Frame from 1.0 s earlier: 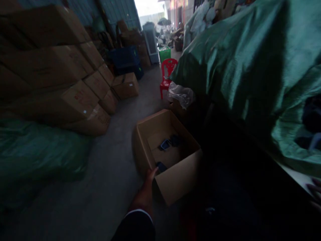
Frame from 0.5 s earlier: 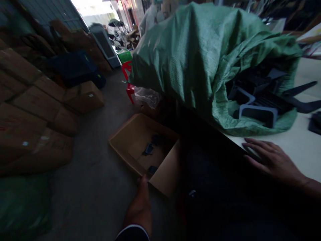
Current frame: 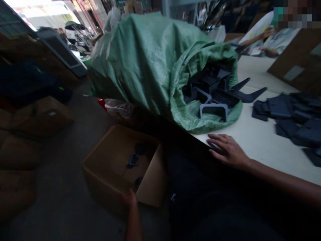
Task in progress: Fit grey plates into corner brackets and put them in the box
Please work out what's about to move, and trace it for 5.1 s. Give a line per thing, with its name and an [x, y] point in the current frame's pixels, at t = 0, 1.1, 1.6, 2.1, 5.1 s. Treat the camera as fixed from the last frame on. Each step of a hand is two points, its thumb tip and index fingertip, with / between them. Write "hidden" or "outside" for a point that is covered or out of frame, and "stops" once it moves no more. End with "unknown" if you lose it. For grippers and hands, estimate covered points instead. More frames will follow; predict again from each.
open cardboard box: [125, 171] [185, 140] stops
left hand: [133, 183]/[126, 184] [195, 74]/[192, 79] [186, 52]/[179, 45] [190, 76]/[185, 77] unknown
right hand: [211, 150]/[207, 142] [262, 148]/[254, 144] [258, 144]/[250, 140] [255, 144]/[246, 140] unknown

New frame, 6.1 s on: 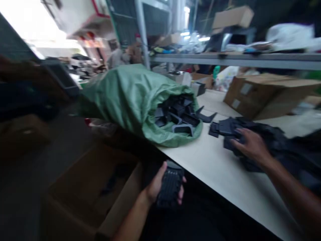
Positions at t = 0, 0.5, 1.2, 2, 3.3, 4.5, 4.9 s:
grey ribbed corner bracket: [171, 185] [172, 174] [175, 148] [170, 153] [175, 156] [176, 158] [178, 163]
grey plate with keyhole: hidden hidden hidden [207, 151] [181, 156] [184, 161] [183, 171]
left hand: [170, 161]/[188, 181] [164, 155]/[181, 166] [170, 131]/[179, 137] [165, 138]/[179, 145] [169, 142]/[182, 146] [174, 143]/[174, 148] [185, 159]/[176, 167]
right hand: [229, 136]/[230, 132] [231, 135]/[237, 127] [219, 129]/[223, 125] [208, 158]/[208, 147] [180, 170]/[180, 154] [176, 161]/[178, 160] [175, 168]/[179, 169]

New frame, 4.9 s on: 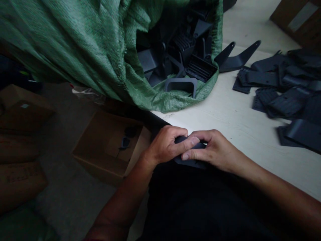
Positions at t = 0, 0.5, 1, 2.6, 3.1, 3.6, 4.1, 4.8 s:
grey ribbed corner bracket: [185, 146] [179, 142] [165, 133] hidden hidden [150, 153] [158, 146] [122, 143]
grey plate with keyhole: [193, 157] [194, 156] [184, 127] hidden [161, 151] [154, 141] [165, 153] [132, 142]
left hand: [196, 140]/[181, 148] [182, 130]/[177, 143] [164, 123]/[170, 128] unknown
right hand: [181, 158]/[187, 152] [194, 137]/[200, 149] [210, 112]/[210, 114] unknown

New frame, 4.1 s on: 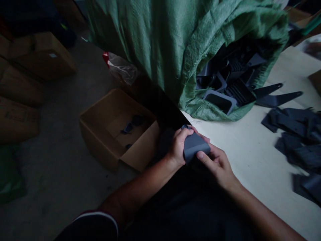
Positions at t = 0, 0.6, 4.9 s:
grey ribbed corner bracket: [193, 144] [144, 127] hidden
grey plate with keyhole: [200, 153] [153, 130] hidden
left hand: [193, 130]/[195, 131] [134, 119]/[139, 119] unknown
right hand: [196, 152]/[192, 150] [194, 147]/[190, 141] [259, 201]/[274, 179]

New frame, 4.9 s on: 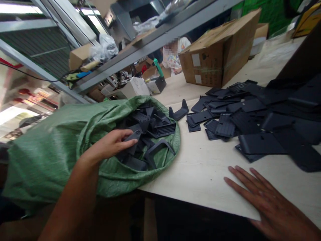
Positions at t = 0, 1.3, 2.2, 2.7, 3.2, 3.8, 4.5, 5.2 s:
grey ribbed corner bracket: hidden [193, 203] [179, 229] [177, 213] [176, 202] [171, 204] [168, 200] [177, 218]
grey plate with keyhole: hidden [287, 184] [290, 137] [227, 171] [204, 170] outside outside outside
right hand: [254, 207]/[228, 181] [200, 206]/[194, 205] [289, 153]/[289, 135] [239, 159]/[234, 149] [212, 177]/[206, 156] [187, 230]/[179, 195] [182, 228]/[177, 195] [178, 236]/[178, 214]

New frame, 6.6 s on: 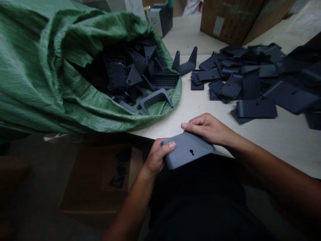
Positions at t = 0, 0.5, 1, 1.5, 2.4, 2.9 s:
grey ribbed corner bracket: [170, 153] [165, 139] [171, 146] [178, 149] [177, 154] [138, 174]
grey plate with keyhole: [190, 149] [176, 128] [173, 159] [187, 157] [194, 161] [150, 173]
left hand: [173, 141]/[174, 149] [167, 134]/[168, 134] [169, 128]/[179, 131] [174, 137]/[179, 138] [167, 141]/[175, 142] [121, 173]/[121, 170]
right hand: [181, 126]/[190, 138] [182, 129]/[180, 139] [177, 162]/[176, 162] [182, 162]/[177, 161] [199, 155]/[195, 158] [193, 144]/[190, 143]

